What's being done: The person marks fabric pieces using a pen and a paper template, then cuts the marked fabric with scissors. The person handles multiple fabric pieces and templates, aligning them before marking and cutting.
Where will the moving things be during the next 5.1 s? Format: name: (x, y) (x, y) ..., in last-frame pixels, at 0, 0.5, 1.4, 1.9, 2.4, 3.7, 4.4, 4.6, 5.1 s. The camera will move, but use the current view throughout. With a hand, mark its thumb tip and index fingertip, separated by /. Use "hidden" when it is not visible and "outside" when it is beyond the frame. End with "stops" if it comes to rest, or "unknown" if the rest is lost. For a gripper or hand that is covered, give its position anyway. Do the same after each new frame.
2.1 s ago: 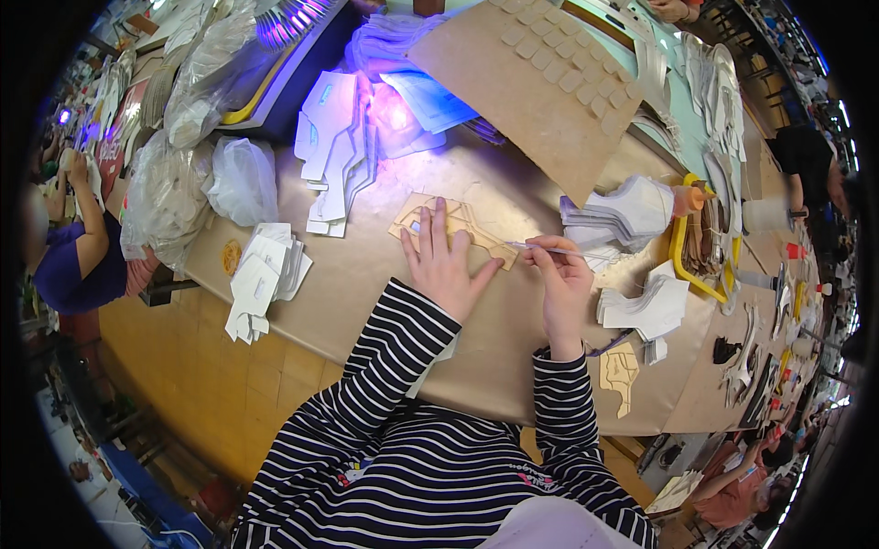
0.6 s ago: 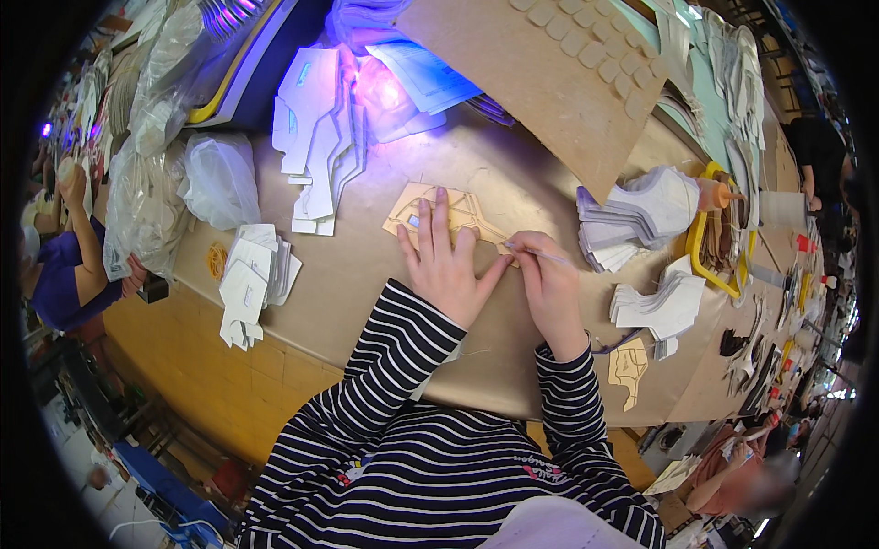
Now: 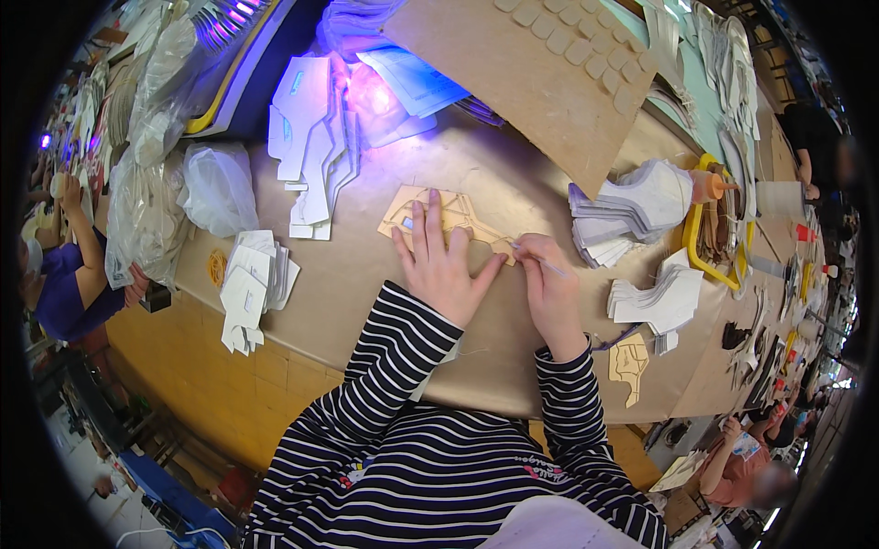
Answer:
tan slotted paper template: (455, 217) (462, 219) (523, 249) (523, 248) (541, 223) (436, 227) (436, 227) (446, 213) (444, 213)
thin marking pen: (541, 261) (530, 240) (560, 311) (558, 323) (577, 308) (500, 301) (504, 281) (511, 254) (509, 249)
white fabric piece: hidden hidden (324, 121) (307, 110) stops
white fabric piece: (448, 357) (448, 357) (448, 357) (448, 357) (433, 344) (393, 241) (395, 240) (407, 225) (407, 224)
left hand: (496, 255)/(461, 234) (490, 252)/(455, 209) (279, 102)/(296, 86) (412, 254)/(414, 205) (440, 333)/(458, 286) (415, 257)/(381, 204) (404, 260)/(379, 216) (413, 245)/(390, 210) (408, 246)/(400, 231)
right hand: (527, 255)/(524, 248) (519, 249)/(521, 232) (550, 298)/(558, 289) (546, 298)/(554, 288) (570, 279)/(576, 270) (480, 274)/(483, 255) (488, 264)/(485, 245) (495, 241)/(493, 222) (493, 236)/(489, 223)

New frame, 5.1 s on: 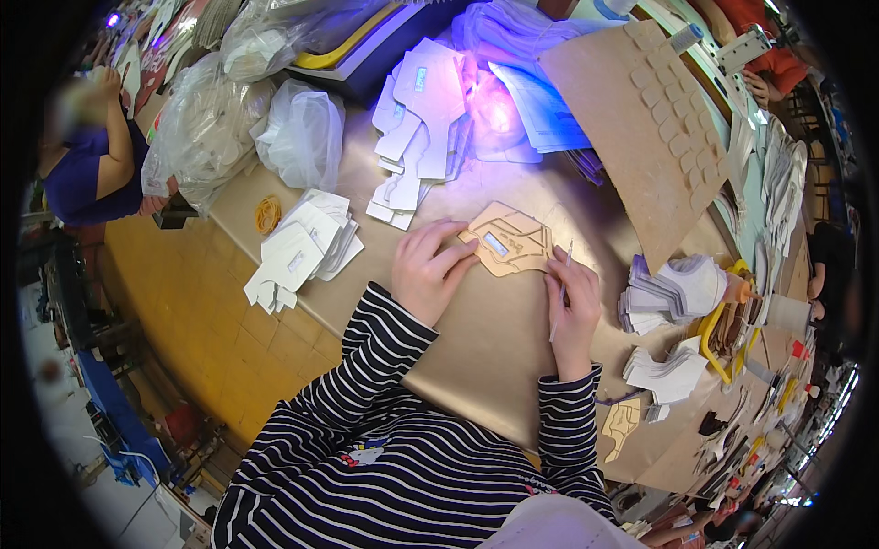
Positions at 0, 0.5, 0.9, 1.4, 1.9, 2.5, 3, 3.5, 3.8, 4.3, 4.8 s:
tan slotted paper template: (515, 242) (514, 242) (514, 242) (514, 242) (514, 240) (501, 237) (527, 221) (515, 232) (517, 232) (513, 237) (500, 247)
thin marking pen: (560, 292) (558, 296) (559, 295) (559, 295) (559, 294) (538, 235) (501, 240) (543, 257) (535, 274) (571, 236) (511, 215)
left hand: (471, 261)/(470, 243) (473, 260)/(469, 242) (478, 267)/(468, 244) (486, 271)/(471, 244) (491, 272)/(473, 244) (494, 270)/(477, 247) (491, 270)/(478, 243) (498, 270)/(480, 247) (496, 270)/(478, 247) (497, 269)/(477, 241) (497, 271)/(488, 232)
right hand: (549, 276)/(552, 264) (546, 278)/(550, 269) (545, 277)/(550, 268) (546, 276)/(550, 267) (547, 275)/(550, 267) (506, 234)/(502, 225) (488, 241)/(487, 230) (516, 259)/(513, 251) (512, 267)/(511, 260) (535, 239)/(536, 234) (500, 218)/(499, 212)

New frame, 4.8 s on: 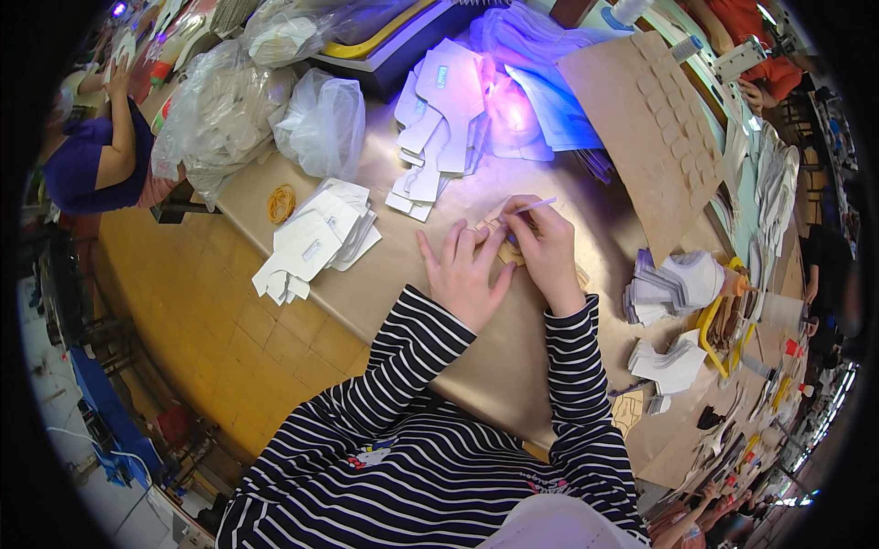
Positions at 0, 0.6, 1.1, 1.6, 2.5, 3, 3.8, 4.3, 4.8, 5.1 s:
tan slotted paper template: (511, 242) (523, 233) (535, 238) (535, 237) (529, 235) (529, 235) (529, 231) (529, 235) stops
thin marking pen: (523, 210) (576, 202) (573, 292) (596, 248) (568, 259) (568, 257) (559, 262) (587, 250) (581, 249) (595, 259)
left hand: (507, 266)/(500, 227) (506, 264)/(501, 226) (505, 260)/(506, 223) (503, 259)/(521, 226) stops
right hand: (513, 213)/(512, 208) (550, 205)/(548, 199) (572, 275)/(578, 262) (574, 240)/(572, 233) (557, 251)/(560, 243) (558, 249)/(561, 237) (541, 261)/(539, 254) (561, 249)/(562, 243) (565, 248)/(562, 243) (576, 252)/(576, 242)

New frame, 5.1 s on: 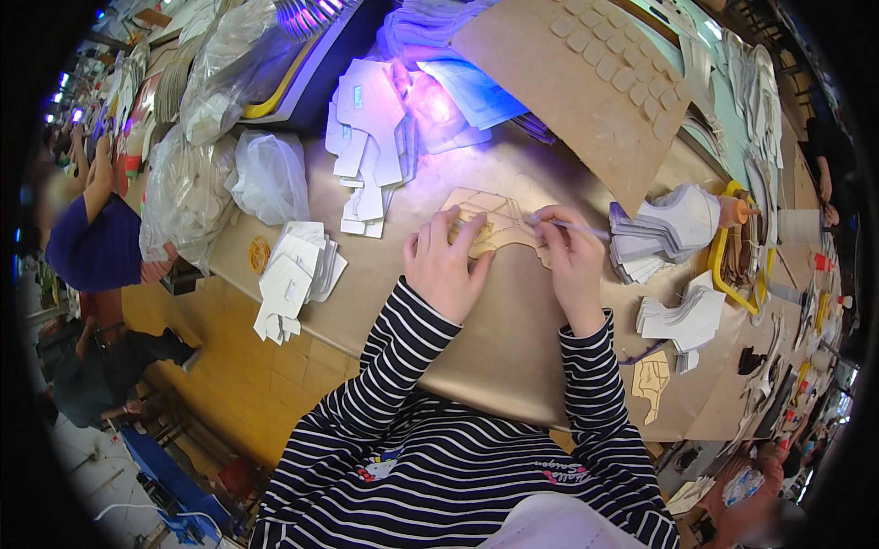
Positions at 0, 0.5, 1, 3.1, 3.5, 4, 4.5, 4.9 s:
tan slotted paper template: (496, 222) (536, 220) (551, 210) (535, 227) (542, 224) (544, 225) (538, 253) (457, 344)
thin marking pen: (567, 226) (575, 276) (573, 277) (579, 257) (586, 260) (579, 250) (593, 295) (558, 282)
left hand: (486, 254)/(479, 216) (491, 250)/(474, 218) (493, 246)/(480, 214) (510, 246)/(493, 218) (510, 241)/(494, 213) (511, 241)/(493, 214) (511, 243)/(496, 208) (507, 243)/(460, 187)
right hand: (545, 224)/(542, 214) (557, 276)/(567, 250) (549, 276)/(561, 253) (558, 254)/(556, 247) (571, 256)/(568, 251) (559, 250)/(559, 245) (576, 250)/(573, 239) (545, 255)/(549, 242)

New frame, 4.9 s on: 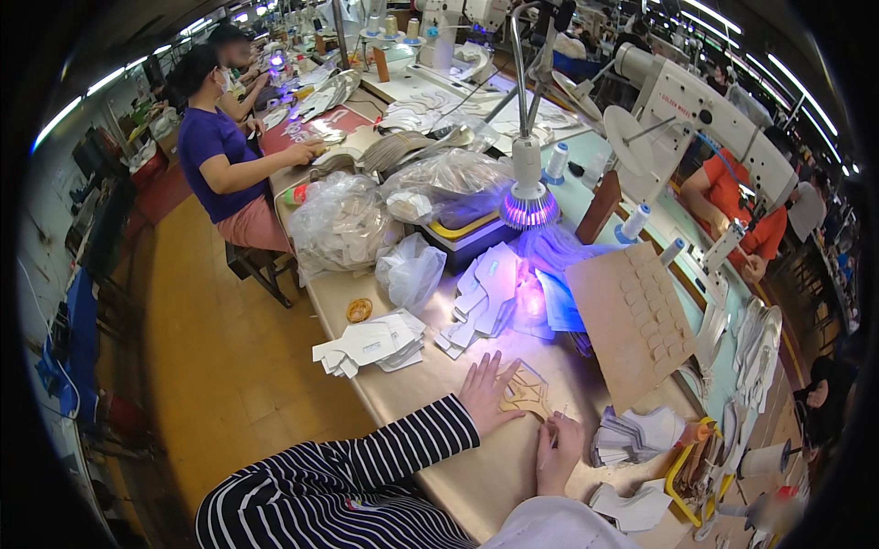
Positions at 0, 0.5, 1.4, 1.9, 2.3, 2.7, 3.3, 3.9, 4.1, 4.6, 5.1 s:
tan slotted paper template: (527, 391) (545, 426) (542, 419) (539, 418) (549, 432) stops
thin marking pen: (548, 447) (562, 483) (563, 465) (560, 461) hidden hidden hidden (561, 450) stops
white fabric piece: hidden (515, 375) (484, 276) (488, 276) hidden hidden hidden hidden hidden hidden hidden
stack of white fabric pieces: (481, 298) (481, 298) (481, 298) (481, 294) (489, 290) (500, 294) (521, 378) (497, 380) (497, 389) stops
small translucent plastic bag: (530, 302) (530, 302) (530, 302) (530, 302) (530, 302) (535, 312) (546, 358) (537, 359) stops
left hand: (523, 412)/(515, 360) (504, 381)/(497, 330) (446, 286)/(449, 276) (472, 287)/(447, 272) (496, 295)/(472, 281) (494, 312)/(477, 282) (492, 390)/(518, 350) (488, 391)/(502, 365) (491, 393)/(498, 373) (476, 393)/(498, 357) (517, 360)/(549, 326)
right hand: (545, 430)/(553, 422) (557, 465)/(566, 460) (554, 458)/(560, 453) (551, 456)/(567, 439) (559, 457)/(569, 436) (557, 453)/(574, 435) (521, 395)/(571, 369) (498, 398)/(543, 368) (500, 401)/(528, 369) (500, 401)/(520, 378) (500, 400)/(516, 383)

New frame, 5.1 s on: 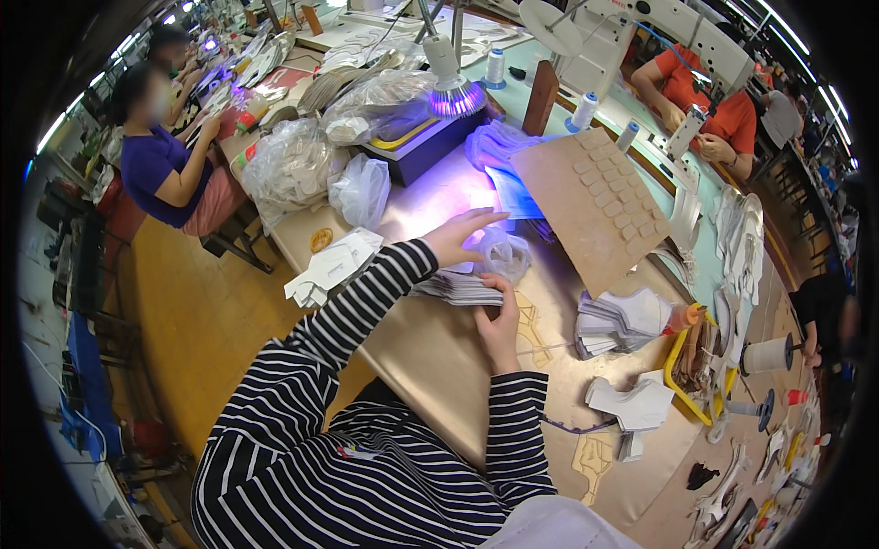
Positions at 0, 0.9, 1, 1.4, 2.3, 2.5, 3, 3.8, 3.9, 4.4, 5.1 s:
stack of white fabric pieces: (460, 288) (445, 289) (445, 285) (472, 282) (465, 277) (468, 278) (456, 275) (314, 227) (312, 229) (302, 235) (302, 235)
stack of white fabric pieces: (334, 266) (334, 266) (334, 266) (334, 266) (334, 266) (334, 266) (334, 266) (334, 266) (334, 266) (345, 261) (352, 271)
small translucent plastic bag: (500, 253) (462, 186) stops
left hand: (482, 258)/(506, 218) (440, 238)/(443, 189) (438, 219)/(434, 176) (452, 304)/(466, 259) (475, 296)/(489, 237) (471, 294)/(480, 234) (472, 290)/(472, 250) (320, 228)/(308, 215) (315, 223)/(298, 207) (351, 276)/(338, 242) (366, 292)/(358, 244)
right hand: (473, 303)/(485, 281) (469, 308)/(477, 279) (470, 306)/(477, 278) (473, 299)/(508, 267) (472, 299)/(526, 259) (477, 299)/(525, 259) (471, 299)/(504, 257) (470, 304)/(469, 283) (471, 305)/(470, 285) (471, 306)/(466, 291) (468, 305)/(465, 293)

